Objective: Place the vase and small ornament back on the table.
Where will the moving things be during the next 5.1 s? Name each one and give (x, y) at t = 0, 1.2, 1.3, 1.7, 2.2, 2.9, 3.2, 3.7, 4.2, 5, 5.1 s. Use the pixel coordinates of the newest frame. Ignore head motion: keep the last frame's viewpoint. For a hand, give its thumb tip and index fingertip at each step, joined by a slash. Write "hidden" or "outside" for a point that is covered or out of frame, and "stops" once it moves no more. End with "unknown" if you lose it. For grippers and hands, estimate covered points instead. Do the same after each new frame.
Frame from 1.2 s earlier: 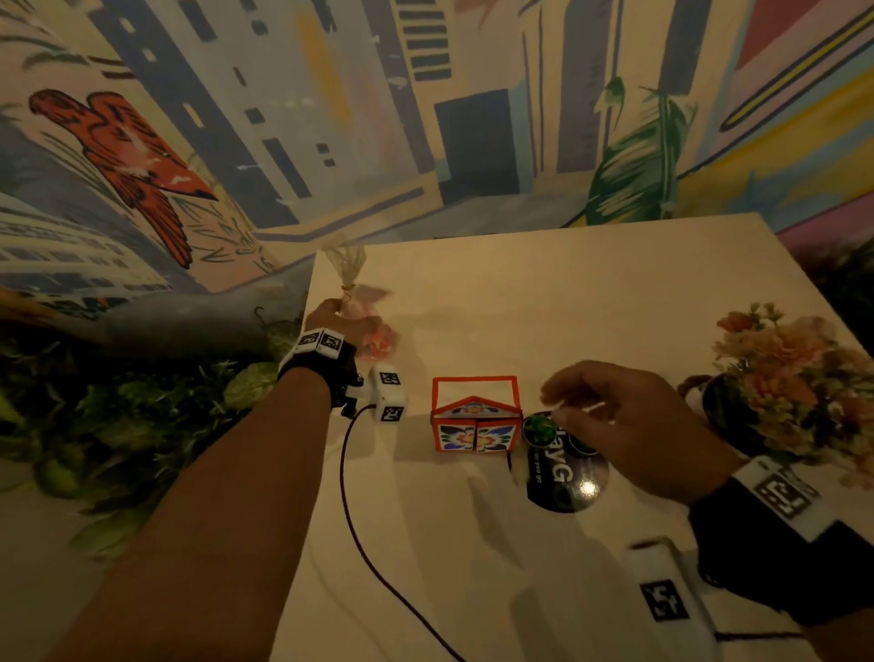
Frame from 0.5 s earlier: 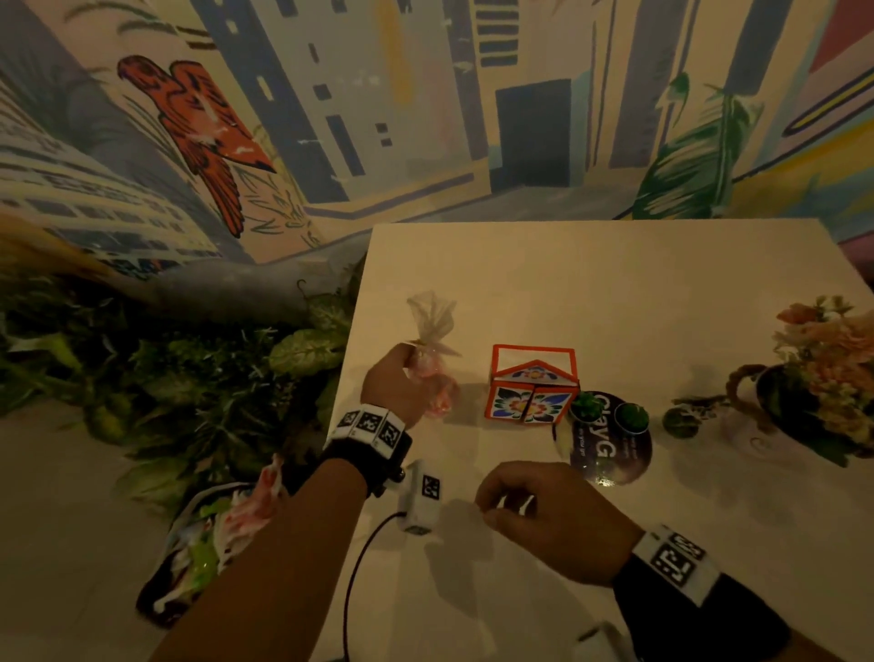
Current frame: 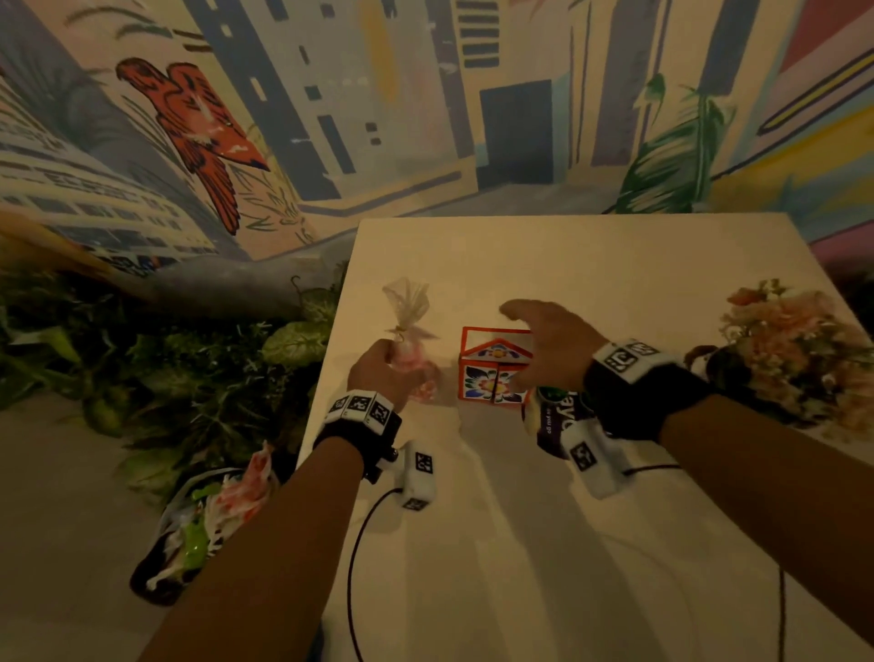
round black ClayGo sign with green ornaments: (549, 420) (549, 420) (549, 420) (566, 425) (556, 425) (587, 414) (594, 418) (590, 416) (601, 411) (566, 408) (566, 408)
small potted plant ornament: (655, 388) (655, 388) (655, 388) (655, 388) (655, 388) (655, 388) (655, 388) (650, 382) (657, 374) stops
dark vase of peach flowers: (789, 362) (789, 362) (789, 362) (789, 362) (789, 362) (789, 362) (789, 362) (789, 362) (789, 362) (769, 348) (752, 343)
left hand: (436, 367)/(407, 353) (444, 354)/(431, 344) (496, 347)/(483, 306) (507, 366)/(521, 303) (508, 358)/(523, 319) (592, 424)/(591, 410) (598, 403)/(598, 360) (606, 389)/(606, 358) (612, 398)/(605, 380) (665, 393)/(627, 358) (664, 387)/(633, 360)
right hand: (509, 389)/(503, 307) (596, 394)/(581, 341) (591, 403)/(578, 352) (562, 385)/(551, 365) (548, 386)/(549, 377) (653, 473)/(662, 458) (631, 428)/(654, 386) (632, 391)/(634, 373) (661, 457)/(668, 408) (724, 395)/(757, 348) (713, 397)/(736, 355)

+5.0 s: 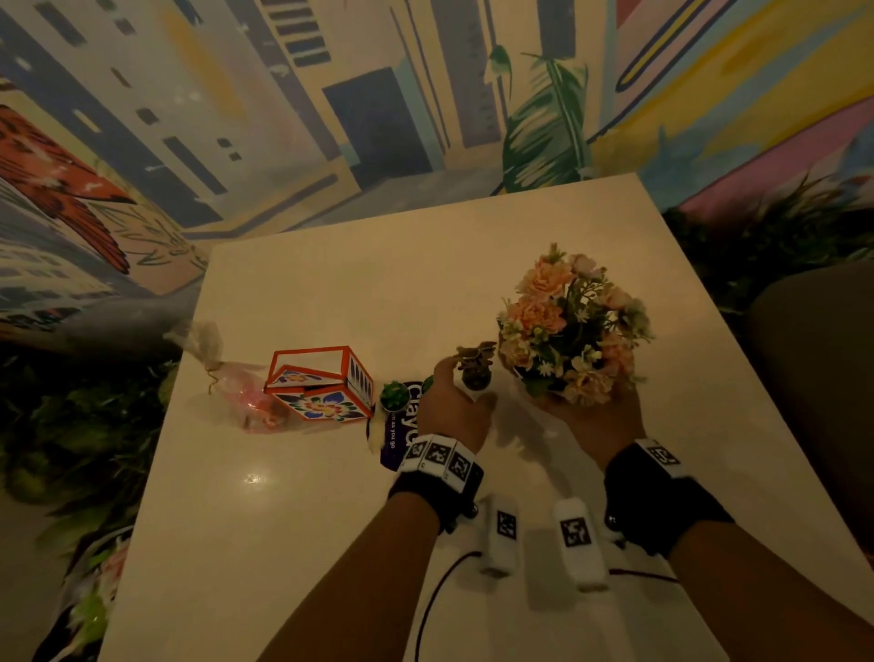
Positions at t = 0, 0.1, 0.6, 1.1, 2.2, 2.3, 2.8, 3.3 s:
round black ClayGo sign with green ornaments: (402, 422) (402, 422) (402, 422) (402, 422) (424, 425) (433, 424) (448, 439) (390, 390)
left hand: (495, 390)/(462, 357) (495, 383)/(469, 359) (499, 378)/(486, 366) (496, 393)/(484, 379) (403, 401)/(401, 365) (424, 400)/(417, 359) (453, 393)/(449, 347) (466, 391)/(472, 357)
right hand: (522, 392)/(562, 333) (526, 391)/(551, 341) (522, 390)/(537, 353) (527, 398)/(542, 366) (475, 451)/(467, 410) (475, 447)/(469, 403) (473, 442)/(466, 388) (471, 449)/(465, 384)

